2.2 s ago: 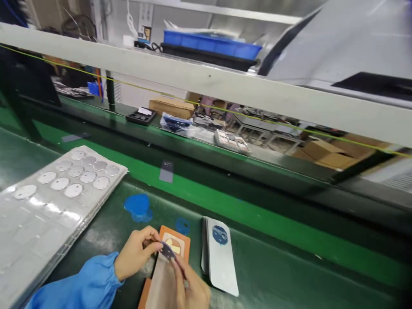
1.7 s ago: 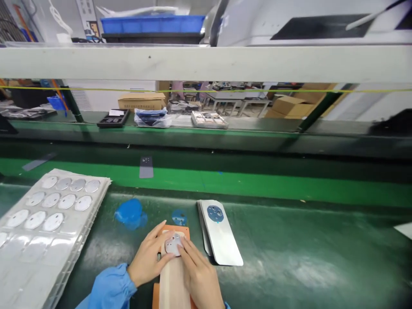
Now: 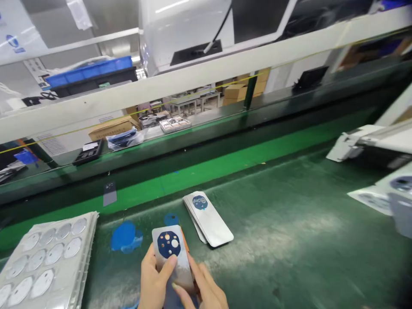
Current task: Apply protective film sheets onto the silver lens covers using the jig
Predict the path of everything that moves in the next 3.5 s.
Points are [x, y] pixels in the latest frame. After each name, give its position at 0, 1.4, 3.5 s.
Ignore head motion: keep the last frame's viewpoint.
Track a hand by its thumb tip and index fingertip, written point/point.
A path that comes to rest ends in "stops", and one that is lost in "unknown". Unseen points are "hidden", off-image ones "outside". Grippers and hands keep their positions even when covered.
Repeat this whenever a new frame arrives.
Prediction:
silver phone back panel: [173, 257] [188, 275] [182, 279]
round blue protective film: [169, 244] [184, 248] hidden
left hand: [175, 254]/[171, 241] [177, 254]/[183, 259] [148, 246]/[157, 243]
right hand: [182, 280]/[184, 255] [196, 270]/[192, 287] [197, 291]/[176, 273]

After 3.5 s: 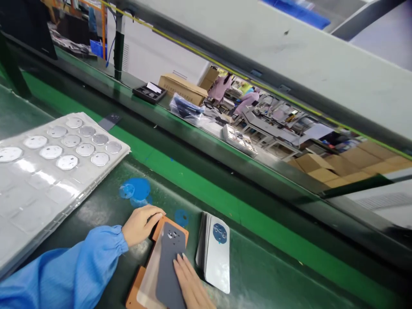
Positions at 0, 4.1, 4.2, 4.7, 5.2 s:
round silver lens cover: [9, 154] [144, 269] [157, 252] [171, 235] [173, 234]
left hand: [161, 213]/[166, 216] [145, 260]/[146, 260] [153, 250]/[157, 246] [163, 237]/[173, 225] [169, 240]/[174, 236]
right hand: [185, 292]/[176, 261] [166, 274]/[157, 263] [174, 269]/[167, 254] [177, 261]/[167, 243] [208, 247]/[225, 247]

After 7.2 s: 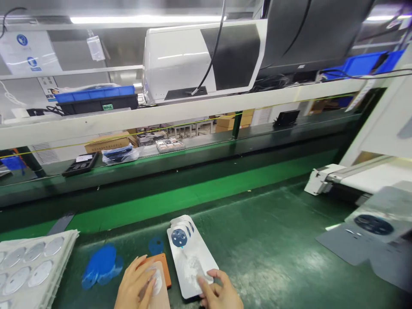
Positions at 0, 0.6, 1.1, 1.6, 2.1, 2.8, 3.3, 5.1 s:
silver phone back panel: hidden [150, 274] [147, 284] [152, 284] [152, 285] [151, 288] [152, 288] [151, 303]
round blue protective film: hidden [146, 247] [144, 256] [147, 256] [146, 257] [147, 259] [148, 260] hidden
left hand: [153, 282]/[157, 273] [152, 258]/[149, 244] [139, 269]/[134, 243] [146, 273]/[151, 263] [145, 272]/[147, 266] [144, 276]/[150, 272] [138, 267]/[145, 263] [142, 298]/outside

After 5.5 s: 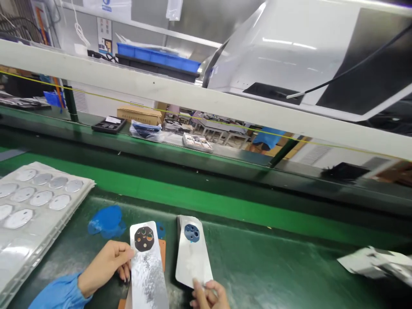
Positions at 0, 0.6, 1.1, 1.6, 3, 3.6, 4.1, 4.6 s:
round silver lens cover: [3, 213] [3, 213] [3, 213] [3, 213] outside [58, 263] [138, 274] [146, 258]
silver phone back panel: [148, 266] [184, 275] [147, 284] [148, 289] hidden hidden hidden hidden
left hand: [142, 248]/[132, 265] [174, 282]/[171, 296] [133, 248]/[139, 243] [149, 280]/[153, 263] outside outside [138, 260]/[139, 270] [139, 260]/[148, 247]

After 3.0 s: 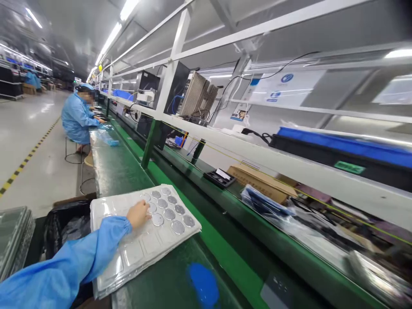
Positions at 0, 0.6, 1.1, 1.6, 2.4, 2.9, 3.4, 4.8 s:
round silver lens cover: [147, 213] [184, 279] outside outside outside stops
round blue protective film: outside outside outside outside outside outside outside [223, 278]
left hand: [151, 215]/[151, 210] [159, 197]/[154, 199] outside outside outside outside outside [228, 286]/[226, 292]

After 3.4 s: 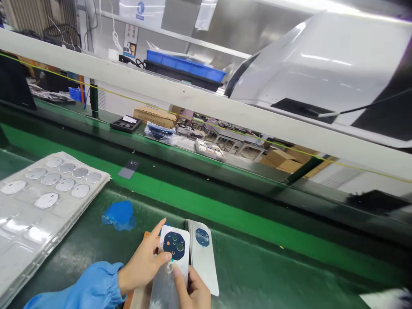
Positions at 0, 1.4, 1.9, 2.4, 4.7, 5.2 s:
round silver lens cover: [47, 200] [47, 200] [47, 200] [47, 200] [47, 200] [45, 210]
silver phone back panel: [171, 270] hidden [158, 272] hidden hidden hidden
round blue protective film: [174, 245] [128, 210] hidden hidden hidden hidden
left hand: [171, 254]/[164, 218] [126, 214]/[127, 219] [154, 244]/[150, 253] [152, 234]/[152, 242] [37, 213]/[33, 204] [49, 204]/[45, 202]

